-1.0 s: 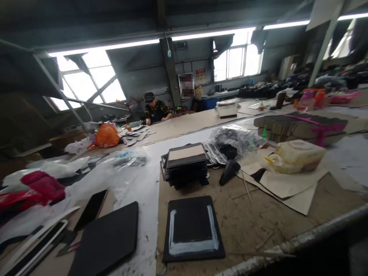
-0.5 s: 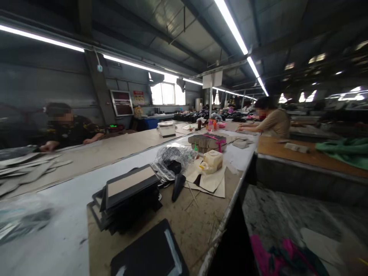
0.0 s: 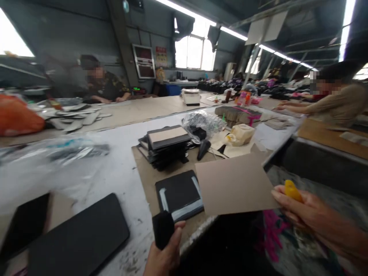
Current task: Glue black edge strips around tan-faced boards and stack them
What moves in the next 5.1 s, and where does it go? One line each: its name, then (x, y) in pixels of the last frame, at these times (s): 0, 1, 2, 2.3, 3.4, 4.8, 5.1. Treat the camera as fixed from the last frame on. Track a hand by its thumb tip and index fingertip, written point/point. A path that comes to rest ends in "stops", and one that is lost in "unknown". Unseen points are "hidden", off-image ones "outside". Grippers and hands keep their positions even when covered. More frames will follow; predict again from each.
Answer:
tan cardboard sheet: (235, 185) (178, 195) (181, 196) stops
yellow-handled glue brush: (298, 209) (210, 192) (211, 198) (210, 197) stops
bunch of black edge strips: hidden (151, 231) (158, 237) stops
right hand: (270, 191)/(277, 204) (202, 193)/(206, 198) (205, 196)/(208, 201) (204, 197)/(207, 200) stops

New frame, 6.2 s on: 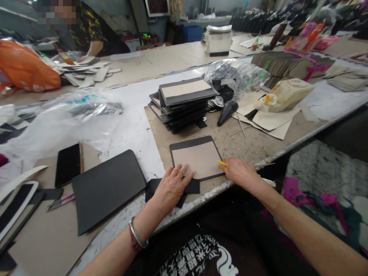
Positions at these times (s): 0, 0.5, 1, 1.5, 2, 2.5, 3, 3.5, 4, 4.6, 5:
yellow-handled glue brush: (225, 165) (226, 164) (226, 166) (226, 166) (218, 171) (251, 167) (210, 162) (210, 168) (218, 169) (246, 165) (233, 171)
bunch of black edge strips: (171, 189) (169, 190) (165, 188) (163, 207) (163, 209) (163, 209) (159, 212) stops
left hand: (180, 181)/(193, 172) (175, 180)/(187, 167) (170, 172)/(175, 167) (167, 197)/(181, 179) (165, 196)/(181, 179) (167, 195)/(181, 178) (168, 201)/(179, 190) (170, 200)/(180, 189) (167, 202)/(180, 190) stops
right hand: (222, 165)/(225, 167) (221, 164)/(225, 167) (221, 165)/(224, 167) (222, 165)/(225, 168) (203, 164)/(200, 165) (233, 160)/(232, 163) (208, 150)/(208, 159) (207, 160)/(210, 164) (213, 160)/(216, 164) (243, 159)/(245, 161) (224, 169)/(223, 172)

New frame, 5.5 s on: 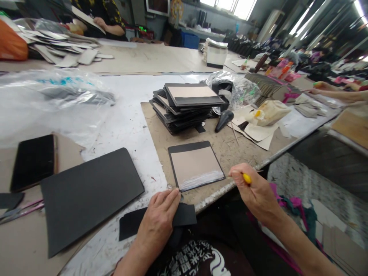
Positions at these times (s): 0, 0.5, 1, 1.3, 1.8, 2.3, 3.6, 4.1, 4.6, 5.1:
yellow-handled glue brush: (246, 179) (223, 196) (228, 193) (238, 191) (241, 191) (238, 192) (216, 200) stops
right hand: (233, 175)/(227, 176) (212, 194)/(205, 186) (218, 190)/(210, 182) (226, 187)/(219, 179) (226, 185)/(220, 178) (221, 187)/(214, 179) (199, 196)/(192, 188) (202, 196)/(193, 188) (206, 194)/(197, 186) (207, 194)/(198, 185)

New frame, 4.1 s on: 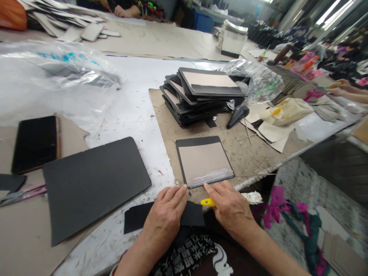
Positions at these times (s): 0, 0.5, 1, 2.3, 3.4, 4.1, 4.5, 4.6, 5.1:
yellow-handled glue brush: (229, 201) (230, 199) (227, 200) (231, 204) (227, 201) (245, 172) (240, 171) stops
bunch of black edge strips: (164, 218) (163, 217) (164, 217) (207, 237) (197, 237) (175, 179) (183, 182) stops
single black edge strip: hidden hidden hidden hidden (202, 203) (213, 174) stops
left hand: (177, 204)/(191, 192) (176, 204)/(190, 192) (175, 204)/(191, 192) (233, 230)/(227, 247) (221, 218)/(218, 215) (193, 178)/(184, 187) (193, 179)/(189, 184) (193, 179)/(188, 183) (191, 178)/(187, 184)
right hand: (211, 195)/(202, 186) (215, 194)/(206, 184) (216, 194)/(207, 184) (214, 209)/(224, 217) (220, 197)/(220, 209) (232, 170)/(238, 179) (231, 172)/(234, 175) (231, 172)/(235, 176) (230, 172)/(233, 174)

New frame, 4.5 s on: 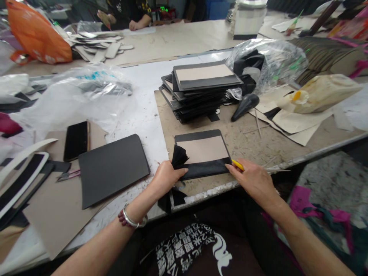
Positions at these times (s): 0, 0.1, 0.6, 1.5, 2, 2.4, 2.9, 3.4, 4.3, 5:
bunch of black edge strips: (175, 172) (176, 172) (175, 172) (175, 179) stops

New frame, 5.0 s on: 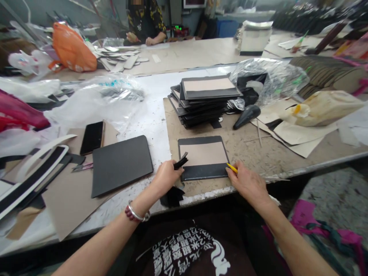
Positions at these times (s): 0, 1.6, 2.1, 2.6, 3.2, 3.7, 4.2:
black backing panel: (203, 157) (203, 157) (203, 157) (184, 137) (149, 111) (139, 111) (143, 116)
tan cardboard sheet: (203, 155) (203, 155) (203, 155) (185, 132) (148, 108) (140, 109) (145, 115)
yellow-handled glue brush: (234, 169) (234, 169) (240, 166) (264, 147) (178, 145) (167, 139) (181, 128)
bunch of black edge strips: (175, 181) (166, 177) (167, 178) (168, 181) (144, 154) (139, 149) (141, 154)
single black edge strip: (205, 171) (205, 171) (205, 171) (202, 152) (166, 120) (158, 118) (162, 124)
right hand: (229, 169)/(234, 171) (237, 175)/(231, 168) (229, 165)/(228, 167) (244, 129)/(238, 135) (159, 137)/(167, 142) (153, 132)/(161, 135) (167, 110)/(178, 114)

